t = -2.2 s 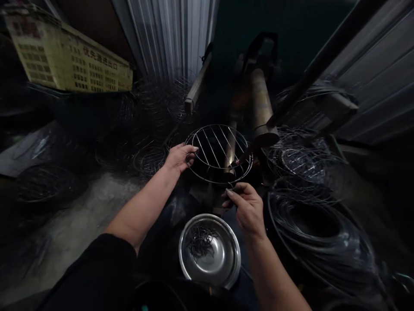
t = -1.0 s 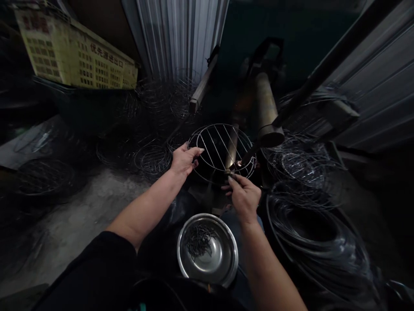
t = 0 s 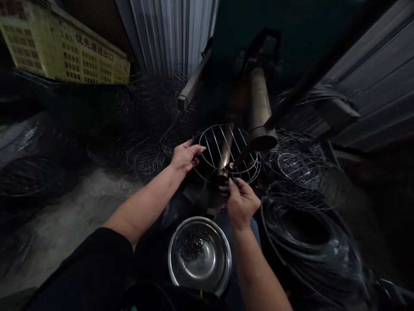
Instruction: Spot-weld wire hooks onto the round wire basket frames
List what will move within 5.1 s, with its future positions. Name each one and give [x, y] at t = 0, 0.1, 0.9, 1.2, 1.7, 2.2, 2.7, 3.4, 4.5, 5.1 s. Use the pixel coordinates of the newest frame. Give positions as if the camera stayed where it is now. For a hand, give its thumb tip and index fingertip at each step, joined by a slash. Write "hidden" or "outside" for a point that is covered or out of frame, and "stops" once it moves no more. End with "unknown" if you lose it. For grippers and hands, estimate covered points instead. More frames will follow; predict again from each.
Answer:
round wire basket frame: [226, 155] [226, 154] [224, 156] [225, 155] [226, 157] [227, 154] [229, 153] [229, 152] [213, 156] [208, 164]
left hand: [206, 148]/[197, 146] [206, 147]/[196, 145] [205, 148]/[196, 147] [206, 151]/[197, 150] [210, 153]/[200, 152] [211, 151]/[200, 149] [212, 148]/[201, 147] [212, 147]/[201, 146] [189, 136]/[184, 138] [187, 158]/[178, 156]
right hand: [230, 180]/[230, 179] [230, 178]/[231, 177] [237, 180]/[236, 177] [230, 182]/[233, 176] [227, 178]/[225, 179] [227, 181]/[227, 181] [230, 177]/[229, 176] [230, 175]/[230, 174] [202, 225]/[200, 218] [218, 222]/[216, 214]

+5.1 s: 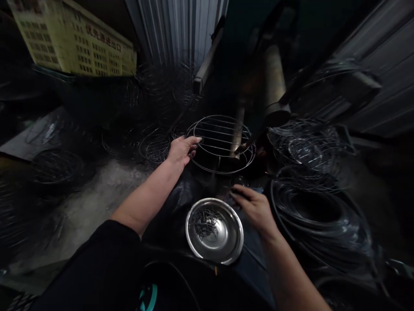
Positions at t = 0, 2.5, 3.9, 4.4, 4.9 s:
round wire basket frame: [221, 144] [236, 137] [227, 136] [231, 135] [233, 134]
small wire hook: [231, 191] [242, 153] hidden hidden hidden
small wire hook: hidden hidden [229, 186] [238, 155] [242, 152]
left hand: [201, 139]/[192, 138] [215, 126]/[209, 124] [210, 134]/[199, 131] [214, 134]/[203, 133] [215, 133]/[204, 128]
right hand: [232, 194]/[229, 190] [245, 154]/[244, 154] [230, 186]/[228, 184] [239, 159]/[239, 157] [243, 155]/[243, 156]

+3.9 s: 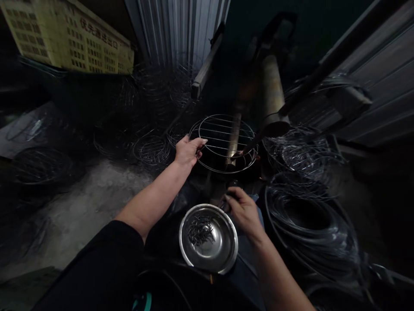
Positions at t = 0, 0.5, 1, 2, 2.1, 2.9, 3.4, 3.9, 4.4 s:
round wire basket frame: [224, 143] [228, 143] [230, 142] [224, 146] [220, 148] [218, 151] [219, 150] [225, 146] [229, 142]
small wire hook: [225, 194] [235, 163] [238, 160] hidden hidden hidden hidden hidden hidden
small wire hook: hidden hidden hidden hidden hidden hidden [232, 189] [238, 163] [241, 159]
left hand: [207, 140]/[196, 136] [211, 141]/[200, 139] [212, 140]/[201, 133] [206, 151]/[197, 150] [201, 157]/[193, 154] [195, 146]/[185, 143] [197, 145]/[186, 142] [205, 142]/[196, 140] [208, 138]/[198, 136]
right hand: [226, 195]/[223, 192] [236, 167]/[236, 165] [239, 163]/[239, 164] [246, 170]/[247, 168] [243, 180]/[242, 177] [222, 249]/[213, 252] [230, 196]/[226, 192] [239, 165]/[239, 163] [242, 161]/[242, 160]

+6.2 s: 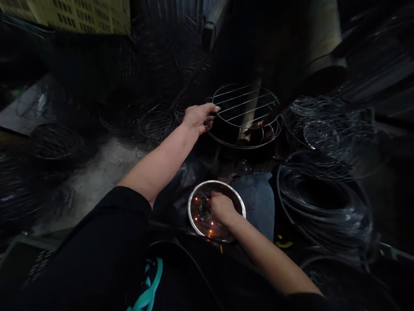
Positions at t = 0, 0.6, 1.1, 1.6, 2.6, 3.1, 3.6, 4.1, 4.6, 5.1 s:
round wire basket frame: hidden [244, 115] [243, 116] [241, 116] [246, 110] [241, 112] [235, 116] [231, 123] [228, 122] [234, 116]
small wire hook: hidden hidden [259, 196] [253, 135] [257, 128] [260, 127] hidden hidden hidden hidden
small wire hook: hidden hidden hidden hidden hidden hidden hidden hidden [246, 159] [247, 144]
right hand: [214, 206]/[209, 206] [219, 204]/[213, 203] [261, 195]/[265, 192] [255, 139]/[248, 137] [259, 131]/[257, 132] [261, 130]/[260, 131] [223, 198]/[215, 196] [209, 196]/[206, 193] [247, 161]/[245, 158] [249, 146]/[246, 145]

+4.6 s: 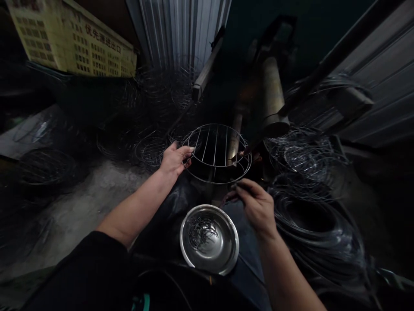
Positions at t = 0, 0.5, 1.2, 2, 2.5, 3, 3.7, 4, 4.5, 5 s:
round wire basket frame: [217, 153] [222, 147] [229, 145] [230, 143] [233, 144] [231, 146] [227, 146] [226, 145] [226, 147] [231, 143]
small wire hook: [234, 186] [234, 172] [241, 164] [241, 160] [243, 160] hidden hidden hidden hidden hidden
left hand: [195, 149]/[185, 141] [201, 145]/[187, 135] [207, 141]/[190, 133] [207, 136]/[194, 129] [209, 137]/[202, 132] [208, 139]/[194, 133] [207, 142]/[190, 135] [206, 142]/[192, 133] [205, 142]/[187, 135] [212, 141]/[193, 133]
right hand: [234, 188]/[234, 185] [236, 173]/[234, 172] [241, 166]/[241, 167] [242, 162]/[242, 162] [245, 162]/[245, 162] [202, 229]/[197, 231] [204, 234]/[201, 232] [210, 238]/[207, 235] [238, 166]/[234, 165] [238, 165]/[238, 164]

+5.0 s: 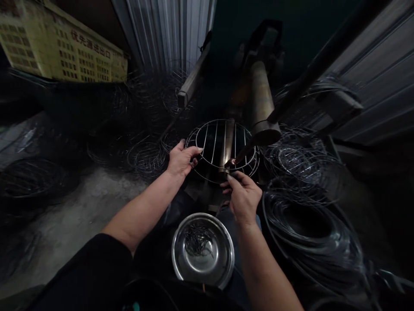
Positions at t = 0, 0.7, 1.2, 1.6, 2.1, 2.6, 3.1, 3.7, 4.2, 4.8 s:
round wire basket frame: [222, 150] [225, 148] [224, 149] [220, 153] [205, 161] [215, 156] [218, 156] [211, 163] [211, 163] [206, 156]
small wire hook: [228, 172] [233, 167] [234, 167] [235, 167] hidden hidden hidden hidden hidden hidden
small wire hook: hidden hidden hidden hidden hidden hidden [247, 248] [254, 249] [261, 251] [258, 226]
left hand: [202, 149]/[184, 139] [204, 146]/[190, 136] [203, 146]/[193, 138] [203, 150]/[192, 146] [173, 169]/[157, 145] [198, 176]/[217, 155] [197, 169]/[215, 159] [193, 168]/[213, 160] [194, 164]/[209, 158] [198, 166]/[212, 157]
right hand: [229, 174]/[229, 172] [234, 170]/[233, 169] [234, 169]/[234, 167] [235, 167]/[235, 166] [204, 248]/[197, 237] [211, 249]/[202, 245] [249, 248]/[246, 241] [265, 281]/[245, 268] [264, 252]/[256, 248] [258, 226]/[250, 224]

